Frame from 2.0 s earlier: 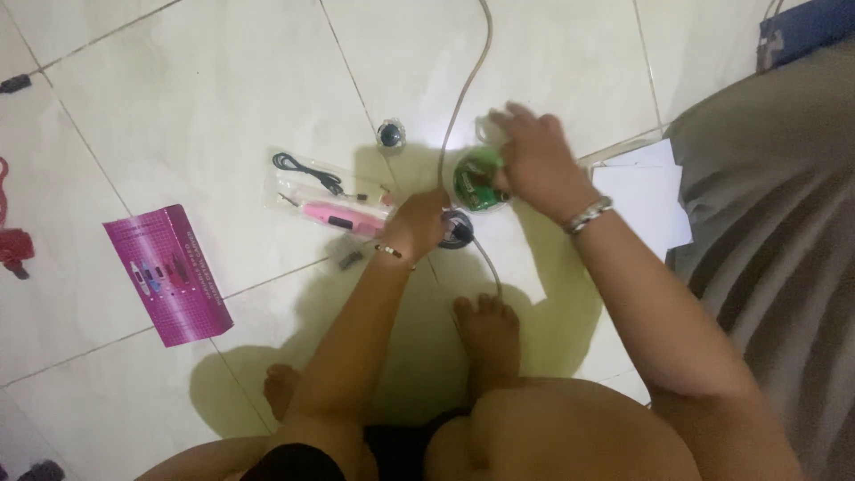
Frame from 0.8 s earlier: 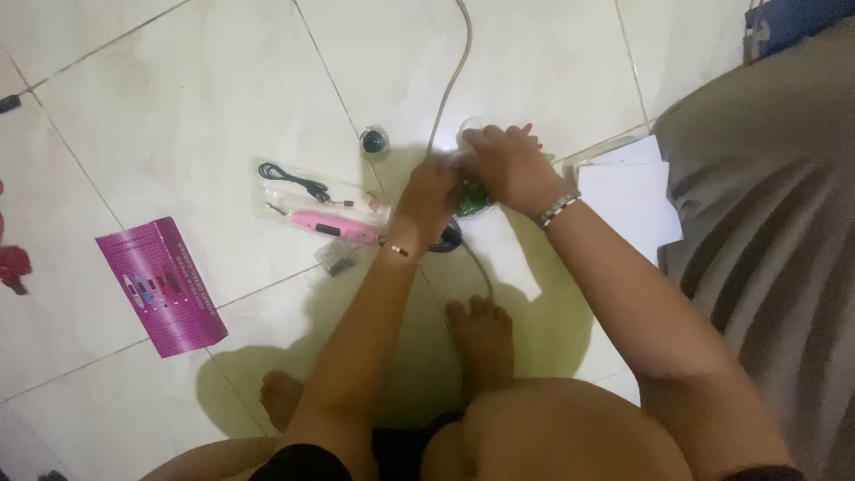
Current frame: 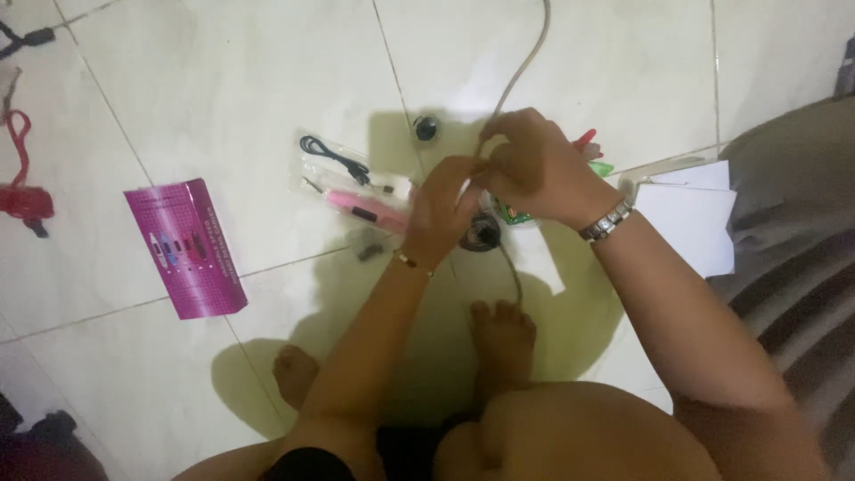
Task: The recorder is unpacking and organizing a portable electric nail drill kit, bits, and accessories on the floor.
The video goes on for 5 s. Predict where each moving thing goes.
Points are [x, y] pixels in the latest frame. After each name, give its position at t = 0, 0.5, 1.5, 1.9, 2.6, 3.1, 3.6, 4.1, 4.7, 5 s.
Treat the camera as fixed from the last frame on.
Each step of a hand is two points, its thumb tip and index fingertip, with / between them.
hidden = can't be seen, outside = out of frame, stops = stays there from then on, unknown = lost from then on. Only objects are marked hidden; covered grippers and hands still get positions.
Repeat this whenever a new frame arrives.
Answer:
clear round plastic container: [508, 191] [516, 190] [493, 185] [491, 181] [494, 185] stops
bunch of green sachets: [512, 211] [512, 211] [497, 183] [490, 179] [491, 189] stops
left hand: [483, 180]/[479, 159] [392, 173]/[389, 171] [472, 173]/[463, 175] [465, 172]/[457, 174] [468, 172]/[462, 174] [467, 169]/[462, 175] stops
right hand: [489, 176]/[486, 173] [519, 164]/[524, 158] [491, 213]/[499, 173] [493, 188]/[497, 170] [497, 165]/[499, 168] [497, 162]/[500, 155] [503, 165]/[487, 136] [497, 163]/[476, 123] [500, 160]/[473, 130] [502, 163]/[478, 133]

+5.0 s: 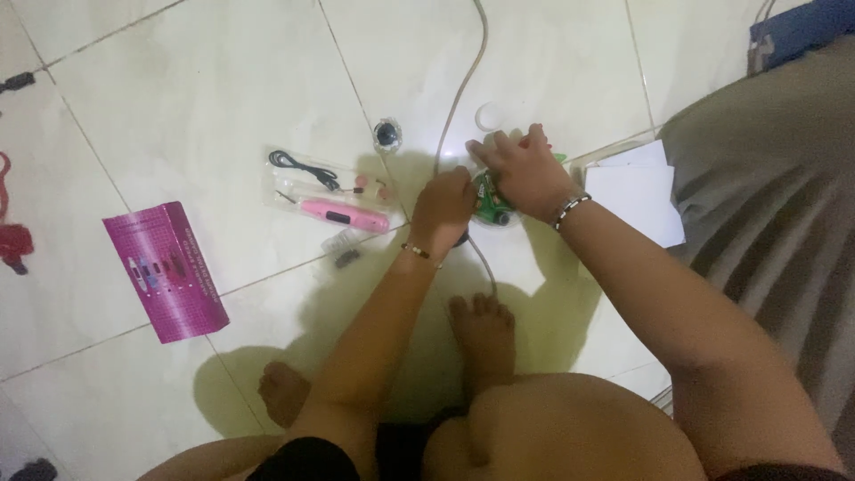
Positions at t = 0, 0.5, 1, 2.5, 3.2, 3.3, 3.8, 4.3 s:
clear round plastic container: [494, 199] [494, 202] [496, 197] [460, 144] [469, 149] [467, 153] [469, 169] [476, 173]
bunch of green sachets: [490, 199] [490, 205] [495, 196] [460, 144] [458, 150] [458, 150] [482, 148] [432, 179]
left hand: [472, 182]/[466, 187] [475, 184]/[468, 190] [471, 182]/[467, 187] [438, 169]/[429, 151] [448, 171]/[446, 149] [445, 168]/[444, 151] [441, 173]/[436, 160] [448, 181]/[464, 175]
right hand: [500, 175]/[478, 145] [501, 180]/[495, 155] [512, 186]/[509, 154] [484, 168]/[484, 135] [472, 183]/[458, 168] [470, 180]/[456, 159] [500, 156]/[492, 136] [456, 169]/[446, 147]

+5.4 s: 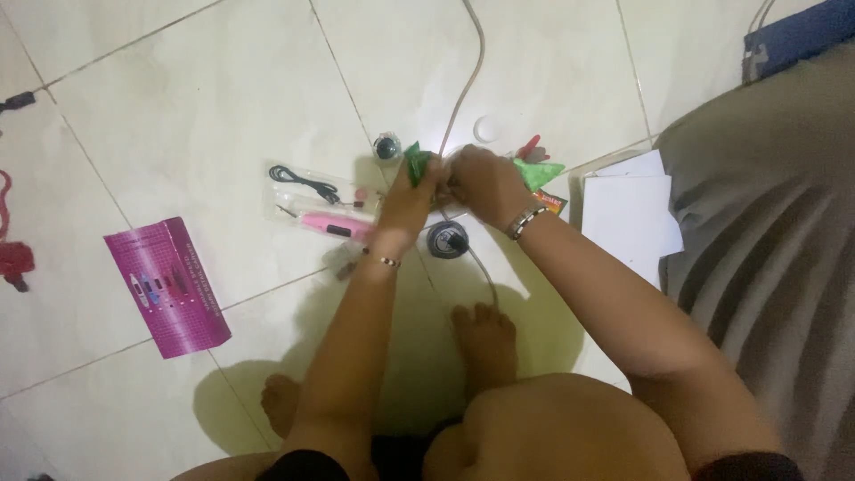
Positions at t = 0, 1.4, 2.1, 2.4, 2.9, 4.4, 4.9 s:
clear round plastic container: hidden [427, 177] [447, 210] stops
bunch of green sachets: [417, 163] [379, 172] [385, 177] [402, 175] [454, 199] [406, 194] [415, 198]
small black bottle: hidden hidden [462, 170] [479, 147] [483, 151] [438, 191] [451, 193]
left hand: [435, 160]/[432, 157] [398, 171]/[409, 165] [404, 169]/[411, 176] [430, 178]/[429, 186] [470, 206]/[451, 187] [425, 189]/[414, 177] [436, 204]/[427, 183]
right hand: [449, 185]/[464, 180] [430, 161]/[420, 144] [468, 173]/[471, 174] [478, 164]/[487, 150] [485, 165]/[491, 144] [445, 210]/[457, 208] [439, 204]/[466, 198]

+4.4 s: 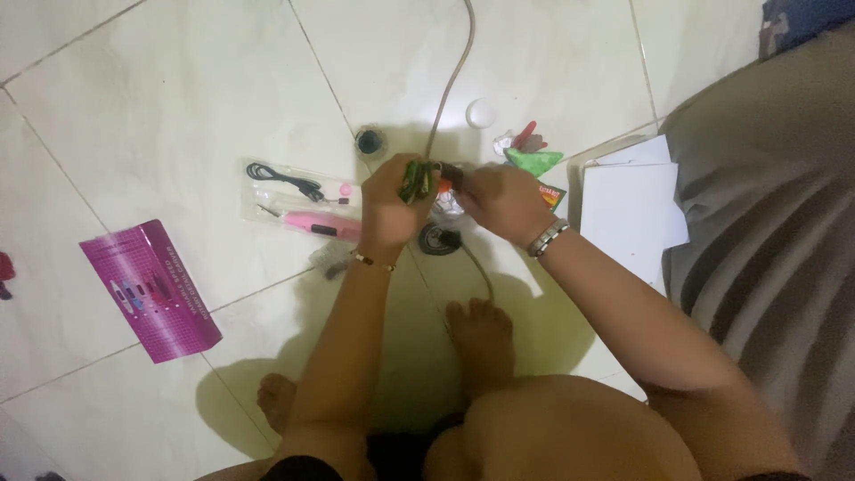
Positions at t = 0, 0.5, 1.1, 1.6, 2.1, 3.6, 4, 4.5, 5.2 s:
bunch of green sachets: [418, 180] [428, 183] [423, 179] [425, 179] [427, 179] [405, 173] [409, 165] [418, 175] [435, 190]
small black bottle: [452, 175] [465, 177] [457, 171] [466, 179] [476, 187] [474, 199] hidden hidden hidden
left hand: [438, 174]/[426, 162] [449, 190]/[440, 168] [435, 178]/[422, 171] [439, 185]/[424, 173] [439, 185]/[426, 175] [433, 173]/[414, 171] [441, 172]/[443, 170] [442, 197]/[448, 178] [461, 195]/[442, 166]
right hand: [459, 195]/[472, 192] [453, 189]/[481, 182] [457, 192]/[446, 184] [451, 198]/[454, 179] [462, 196]/[465, 183] [481, 178]/[489, 166] [429, 246]/[408, 158] [431, 234]/[418, 145] [452, 191]/[442, 182]

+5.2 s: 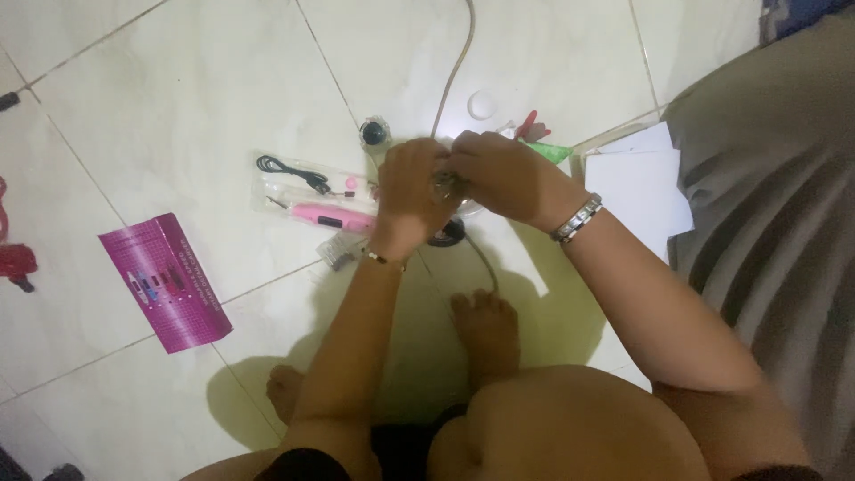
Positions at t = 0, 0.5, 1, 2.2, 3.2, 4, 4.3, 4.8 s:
clear round plastic container: [462, 198] [474, 195] [478, 192] [463, 167] [469, 166] [474, 179] [478, 179] [484, 179]
bunch of green sachets: [445, 182] hidden hidden [442, 161] hidden [450, 175] [452, 173] [456, 168]
light green triangular packet: [553, 154] [553, 154] [553, 154] [553, 154] [553, 154] [539, 156] [552, 144] [574, 125]
red wrapper: [528, 126] [528, 126] [528, 126] [528, 126] [528, 126] hidden hidden [561, 114]
round black jar: [448, 232] [448, 232] hidden [457, 216] hidden hidden hidden hidden
left hand: [470, 188]/[453, 158] [470, 187]/[451, 153] [475, 190]/[457, 154] [457, 169]/[441, 129] [452, 170]/[450, 132] [457, 173]/[462, 146] [462, 174]/[461, 142] [464, 176]/[457, 140]
right hand: [461, 183]/[451, 174] [470, 179]/[456, 170] [468, 175]/[463, 167] [453, 250]/[443, 218] [457, 202]/[446, 182] [521, 155]/[519, 124] [517, 162]/[501, 143] [550, 123]/[553, 109]

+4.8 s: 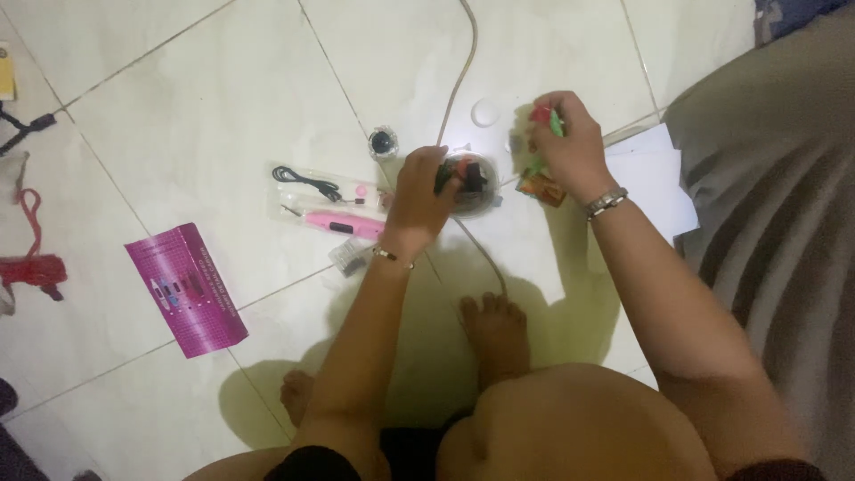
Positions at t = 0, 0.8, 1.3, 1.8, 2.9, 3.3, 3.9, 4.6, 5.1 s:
clear round plastic container: [472, 184] [460, 187] [459, 183] [458, 184] [458, 183] [451, 183] [452, 184] [466, 184] [472, 180]
bunch of green sachets: [445, 176] [436, 176] [434, 178] [430, 176] [430, 178] [423, 178] [425, 180] [450, 178] [471, 169]
light green triangular packet: [554, 126] [506, 154] [474, 173] [474, 173] [474, 168] [466, 165] [466, 165] hidden hidden
red wrapper: [541, 116] [454, 170] [454, 173] [454, 173] [456, 178] [448, 175] [449, 177] [466, 164] hidden
orange and black sachet: [541, 188] [541, 188] [515, 165] [488, 141] [444, 181] [435, 180] [437, 181] hidden hidden
white bottle cap: [485, 112] [485, 112] [485, 112] [485, 112] [485, 112] [515, 127] hidden hidden hidden
small white disc: [496, 135] [496, 135] [496, 135] hidden [516, 118] hidden hidden hidden hidden
left hand: [454, 183]/[444, 149] [447, 177]/[449, 169] [446, 184]/[438, 152] [438, 182]/[431, 152] [429, 186]/[422, 159] [423, 183]/[415, 161] [428, 186]/[419, 166] [443, 183]/[432, 163] [461, 186]/[448, 161]
right hand: [533, 126]/[535, 112] [452, 190]/[450, 168] [514, 181]/[521, 173] [483, 149]/[506, 148] [510, 131]/[513, 98] [513, 138]/[509, 124] [492, 152]/[494, 155] [478, 165]/[487, 169] [485, 160]/[484, 128]

